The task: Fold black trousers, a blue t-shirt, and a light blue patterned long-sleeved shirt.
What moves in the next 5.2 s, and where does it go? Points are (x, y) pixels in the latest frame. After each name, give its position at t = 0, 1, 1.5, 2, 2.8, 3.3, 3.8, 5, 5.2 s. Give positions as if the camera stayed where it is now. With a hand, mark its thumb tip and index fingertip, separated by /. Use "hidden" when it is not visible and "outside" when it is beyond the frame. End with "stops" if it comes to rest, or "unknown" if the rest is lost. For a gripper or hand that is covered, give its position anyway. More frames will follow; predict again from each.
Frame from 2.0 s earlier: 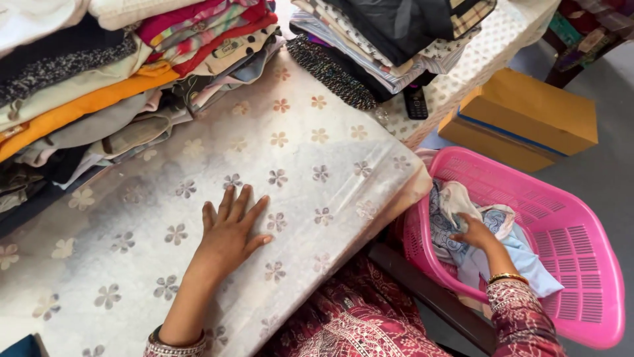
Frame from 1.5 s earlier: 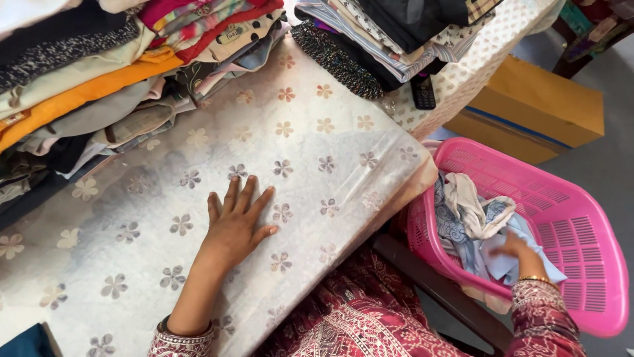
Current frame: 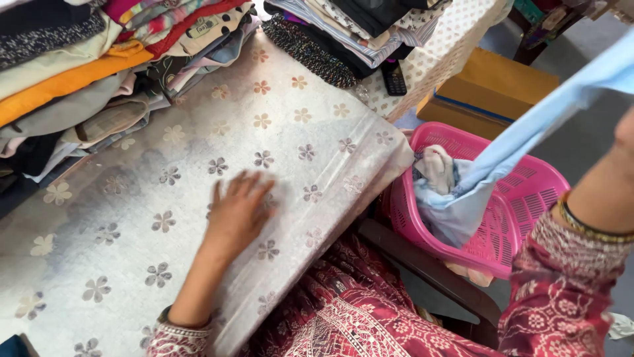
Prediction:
light blue patterned long-sleeved shirt: hidden (429, 178) (227, 160) (33, 297) (141, 291) (113, 307) (166, 296) (217, 272) (238, 226)
left hand: (276, 212)/(274, 180) (430, 165)/(426, 47) (6, 165)/outside unknown

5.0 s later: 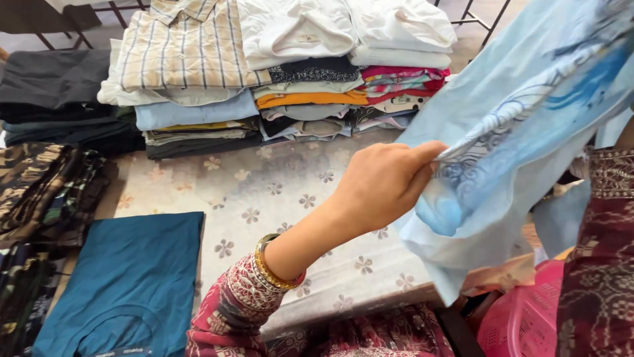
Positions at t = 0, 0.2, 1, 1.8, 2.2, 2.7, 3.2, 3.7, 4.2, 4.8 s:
light blue patterned long-sleeved shirt: (515, 149) (495, 158) (325, 225) (321, 223) (312, 205) (322, 204) (321, 204) (318, 191) (324, 171) (323, 190)
left hand: (434, 173)/(445, 157) (399, 184)/(407, 171) (202, 321)/(211, 301) (190, 199)/(188, 171) (189, 178)/(185, 158) (286, 288)/(307, 256) (190, 182)/(199, 164) (262, 241)/(252, 202) (202, 214)/(199, 197) (192, 244)/(194, 227)

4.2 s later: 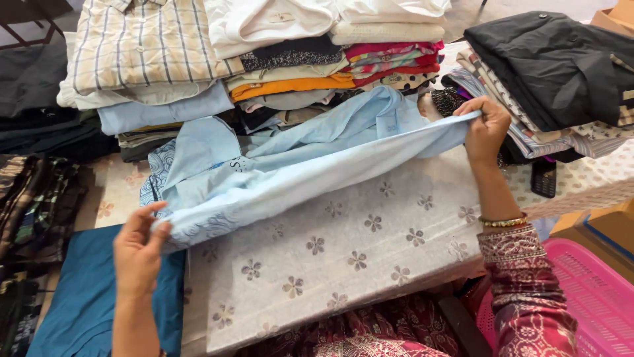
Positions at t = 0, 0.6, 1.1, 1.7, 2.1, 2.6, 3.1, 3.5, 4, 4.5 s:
light blue patterned long-sleeved shirt: (302, 169) (304, 187) (307, 190) (308, 177) (304, 194) (314, 185) (316, 186) (306, 198) (311, 198) (315, 192)
left hand: (173, 225)/(168, 207) (165, 256)/(167, 237) (172, 252)/(169, 220) (195, 205)/(194, 174) (191, 270)/(161, 235) (202, 274)/(207, 240) (187, 257)/(185, 245) (178, 239)/(167, 223) (192, 180)/(181, 153) (278, 225)/(287, 201)
right hand: (470, 116)/(462, 118) (456, 207)/(450, 192) (487, 158)/(490, 155) (467, 157)/(472, 146) (465, 196)/(472, 169) (475, 178)/(477, 171) (485, 195)/(487, 184) (451, 194)/(455, 179) (419, 186)/(420, 177) (354, 191)/(350, 164)

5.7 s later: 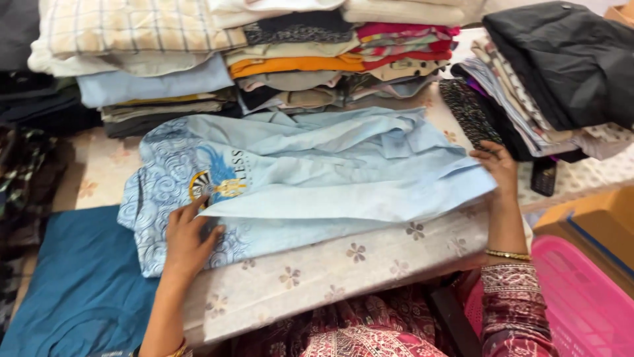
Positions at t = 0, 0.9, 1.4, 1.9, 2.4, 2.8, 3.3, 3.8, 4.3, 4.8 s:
left hand: (222, 232)/(212, 221) (173, 251)/(176, 244) (178, 255)/(175, 240) (169, 267)/(159, 245) (169, 262)/(185, 242) (245, 236)/(254, 219) (184, 272)/(196, 263) (178, 279)/(193, 272) (293, 236)/(297, 203) (266, 200)/(265, 177)
right hand: (480, 157)/(488, 141) (441, 166)/(454, 141) (443, 182)/(460, 149) (469, 192)/(471, 174) (449, 191)/(455, 168) (369, 229)/(353, 220) (405, 206)/(392, 202) (463, 196)/(453, 194) (371, 220)/(360, 189) (389, 157)/(398, 122)

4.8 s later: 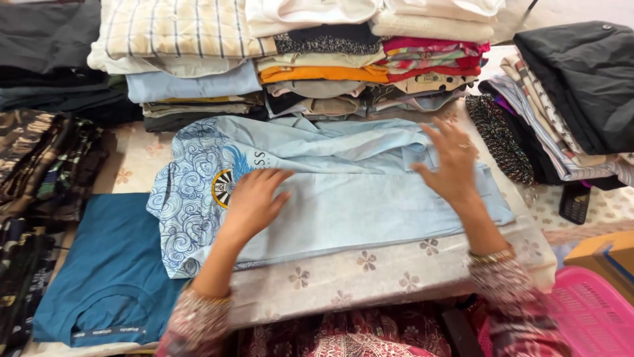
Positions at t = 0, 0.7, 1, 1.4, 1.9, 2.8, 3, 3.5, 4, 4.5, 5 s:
light blue patterned long-sleeved shirt: (327, 188) (325, 190) (324, 194) (323, 188) (317, 193) (335, 194) (331, 191) (328, 193) (316, 196) (316, 195) (316, 201)
left hand: (288, 197)/(289, 175) (310, 184)/(309, 168) (285, 164)/(281, 150) (279, 169)/(276, 154) (286, 173)/(279, 154) (173, 195)/(182, 183) (173, 148)/(164, 138) (190, 166)/(179, 141) (200, 173)/(180, 143) (204, 168)/(187, 140) (242, 185)/(228, 153)
right hand: (412, 165)/(424, 131) (426, 220)/(399, 195) (421, 144)/(425, 127) (449, 96)/(451, 96) (441, 109)/(447, 104) (474, 138)/(470, 129) (447, 133)/(454, 115) (459, 126)/(464, 126) (467, 129)/(478, 118) (448, 128)/(460, 108) (415, 148)/(423, 123)

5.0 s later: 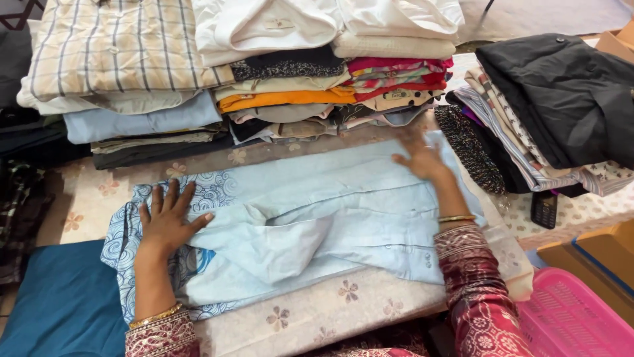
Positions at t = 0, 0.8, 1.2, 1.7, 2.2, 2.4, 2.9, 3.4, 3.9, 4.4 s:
light blue patterned long-sleeved shirt: (292, 223) (304, 212) (298, 219) (298, 223) (297, 225) (296, 227) (292, 224) (289, 220) (287, 226) (306, 215)
left hand: (212, 216)/(193, 183) (189, 209)/(167, 185) (182, 213)/(186, 214) (185, 226)/(182, 223) (179, 208)/(178, 211) (182, 206)/(180, 209) (183, 205)/(179, 202) (185, 200)/(181, 192) (310, 218)/(308, 184) (294, 187)/(290, 172)
right hand: (388, 157)/(394, 131) (390, 151)/(397, 125) (339, 223)/(325, 192) (384, 233)/(378, 224) (420, 211)/(416, 192) (452, 167)/(454, 165) (432, 146)/(438, 127) (422, 146)/(435, 124) (348, 192)/(344, 163) (357, 174)/(356, 149)

